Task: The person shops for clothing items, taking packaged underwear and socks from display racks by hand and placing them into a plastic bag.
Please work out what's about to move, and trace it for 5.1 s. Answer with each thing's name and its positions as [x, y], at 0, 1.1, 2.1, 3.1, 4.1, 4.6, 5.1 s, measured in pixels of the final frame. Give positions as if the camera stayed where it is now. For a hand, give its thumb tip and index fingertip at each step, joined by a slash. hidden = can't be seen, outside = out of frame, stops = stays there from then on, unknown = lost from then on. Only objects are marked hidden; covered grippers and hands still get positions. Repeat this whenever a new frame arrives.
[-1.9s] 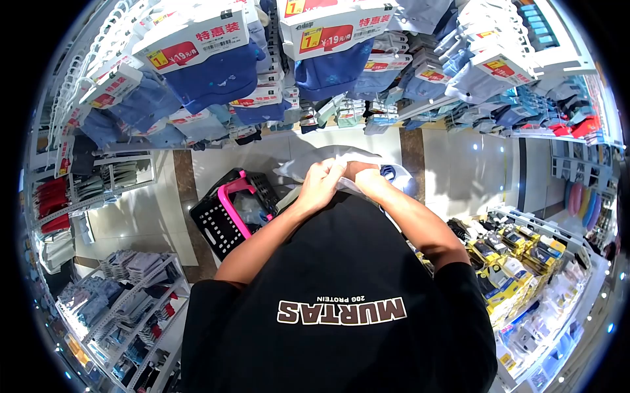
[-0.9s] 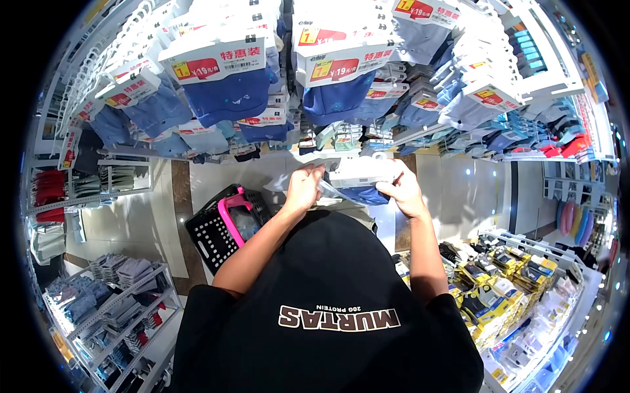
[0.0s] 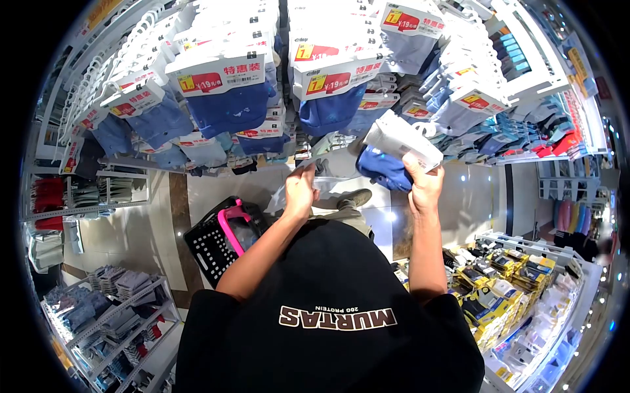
translucent plastic bag: [333, 175] [342, 184] [348, 194] [376, 204] [368, 207] [374, 207] [355, 193]
blue and beige underwear packs: [396, 152] [436, 55] [418, 46] [411, 50] stops
left hand: [310, 165]/[316, 175] [312, 170]/[311, 186] [321, 176]/[321, 190] [371, 205]/[362, 215] [358, 206]/[350, 216] [361, 210]/[348, 219] [366, 213]/[350, 220]
right hand: [406, 159]/[415, 139] [430, 40]/[467, 33] [374, 31]/[431, 15] [336, 206]/[329, 203] [337, 201]/[340, 200] [336, 205]/[339, 204] [342, 207]/[345, 208]

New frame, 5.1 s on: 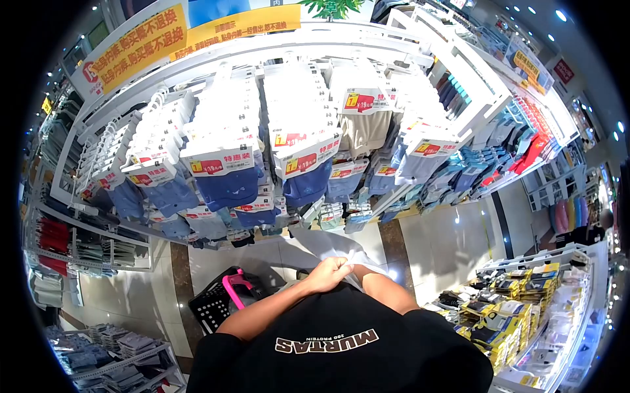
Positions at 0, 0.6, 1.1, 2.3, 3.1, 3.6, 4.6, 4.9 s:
translucent plastic bag: [340, 251] [328, 249] [337, 236] [333, 250] [337, 249] [363, 267] [318, 244] [333, 264]
light gray underwear pack: hidden [354, 242] [382, 186] [366, 123] [364, 127] stops
left hand: [351, 266]/[339, 274] [311, 241]/[311, 249] [311, 240]/[312, 249] [319, 248]/[317, 260] [322, 247]/[321, 259] [359, 267]/[346, 277] [303, 234]/[302, 228] [322, 243]/[324, 238]
right hand: [334, 267]/[337, 268] [358, 243]/[355, 231] [398, 182]/[401, 171] [348, 129]/[365, 105] [342, 241]/[336, 241] unknown

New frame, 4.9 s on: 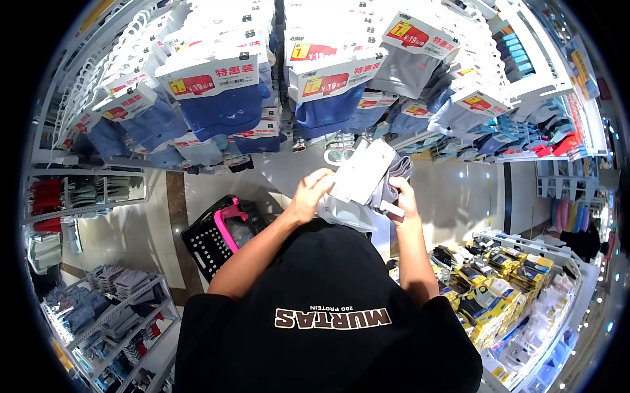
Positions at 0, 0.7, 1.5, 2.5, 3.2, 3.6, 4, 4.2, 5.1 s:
translucent plastic bag: [345, 211] [280, 200] [351, 219] [325, 213] [257, 244] [155, 297] [182, 263] [221, 257] [199, 275]
purple-gray underwear pack: [374, 175] [344, 165] [390, 149] [419, 75] [419, 81] [419, 81] [419, 81] [419, 81] hidden
left hand: [334, 184]/[338, 178] [348, 186]/[347, 184] [340, 202]/[335, 186] [310, 196]/[313, 193] [248, 238]/[239, 235] [149, 368]/[152, 376] [203, 289]/[204, 292] [239, 273]/[240, 276] [218, 280]/[217, 282]
right hand: [391, 180]/[379, 166] [358, 203]/[364, 169] [405, 150]/[408, 131] [432, 76]/[438, 71] [367, 158]/[368, 140] [335, 187]/[332, 169] [318, 202]/[309, 183] [312, 211]/[302, 194] [193, 258]/[186, 252]

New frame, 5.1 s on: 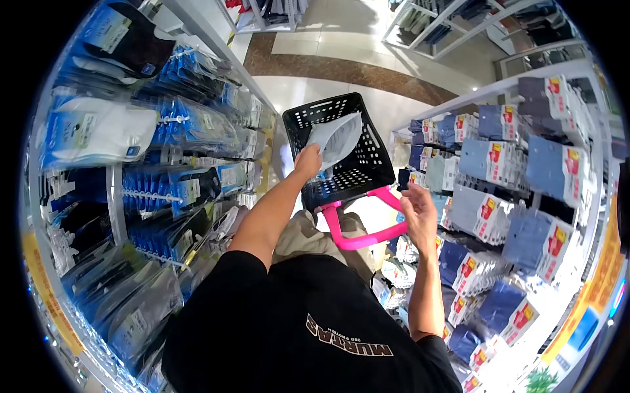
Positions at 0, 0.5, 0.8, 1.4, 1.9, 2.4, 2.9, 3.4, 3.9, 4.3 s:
translucent plastic bag: [337, 138] [327, 129] stops
translucent plastic bag of socks: [321, 172] [321, 172] [321, 172] [333, 158] [347, 153] [363, 152] [347, 158] [278, 247] [271, 271] [270, 280]
left hand: [319, 155]/[316, 152] [329, 148]/[319, 143] [321, 171]/[319, 168] [325, 155]/[326, 153] [337, 143]/[338, 139] [342, 149]/[340, 139] [320, 170]/[306, 145] [236, 266]/[244, 258] [223, 279]/[232, 274] [233, 290]/[242, 287]
right hand: [403, 202]/[409, 188] [399, 206]/[400, 200] [399, 200]/[403, 198] [400, 191]/[404, 189] [396, 179]/[398, 173] [391, 163]/[395, 151] [367, 122]/[368, 119] [260, 217]/[264, 213] [273, 241]/[269, 231] [294, 254]/[283, 245]

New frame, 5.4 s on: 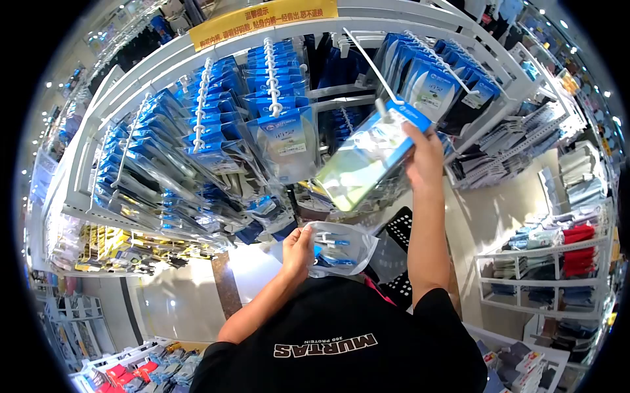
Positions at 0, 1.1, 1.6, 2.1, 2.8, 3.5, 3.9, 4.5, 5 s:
blue and green sock pack: [372, 157] [382, 70] [357, 61] [342, 75] stops
blue and green sock pack: hidden hidden hidden hidden [348, 224] [384, 112] [381, 94] [370, 82] [360, 80]
right hand: [409, 124]/[411, 115] [356, 77]/[362, 79] [335, 67]/[339, 60] [343, 254]/[342, 250] [354, 216]/[356, 210] [382, 93]/[394, 85] [366, 77]/[377, 75] [355, 75]/[364, 71] [345, 67]/[353, 68]

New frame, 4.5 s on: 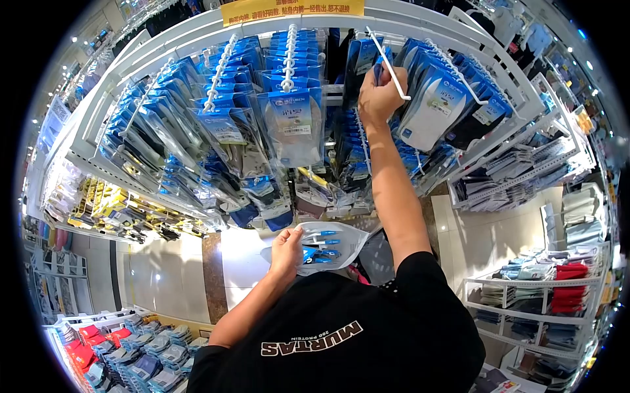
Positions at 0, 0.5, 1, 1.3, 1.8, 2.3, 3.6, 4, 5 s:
translucent plastic bag of socks: [328, 247] [328, 246] [328, 246] [320, 241] [317, 241] [312, 244] [329, 248] [317, 250] [319, 235]
blue and green sock pack: [383, 77] [374, 74] [368, 65] [341, 112] [341, 112] [341, 112] [341, 112] hidden hidden
blue and green pack of white socks: hidden hidden hidden hidden hidden [323, 235] [369, 188] [378, 94] [363, 111]
left hand: [299, 227]/[299, 236] [298, 227]/[298, 236] [299, 226]/[298, 235] [293, 223]/[295, 231] [304, 227]/[304, 234] [296, 226]/[302, 220] [316, 228]/[314, 221] [305, 242]/[306, 248] [304, 225]/[308, 225]
right hand: [371, 71]/[380, 69] [363, 63]/[370, 64] [349, 59]/[360, 56] [362, 141]/[366, 139] [325, 232]/[325, 229] [346, 228]/[337, 222] [389, 171]/[387, 161] [394, 81]/[393, 77] [313, 242]/[307, 233]

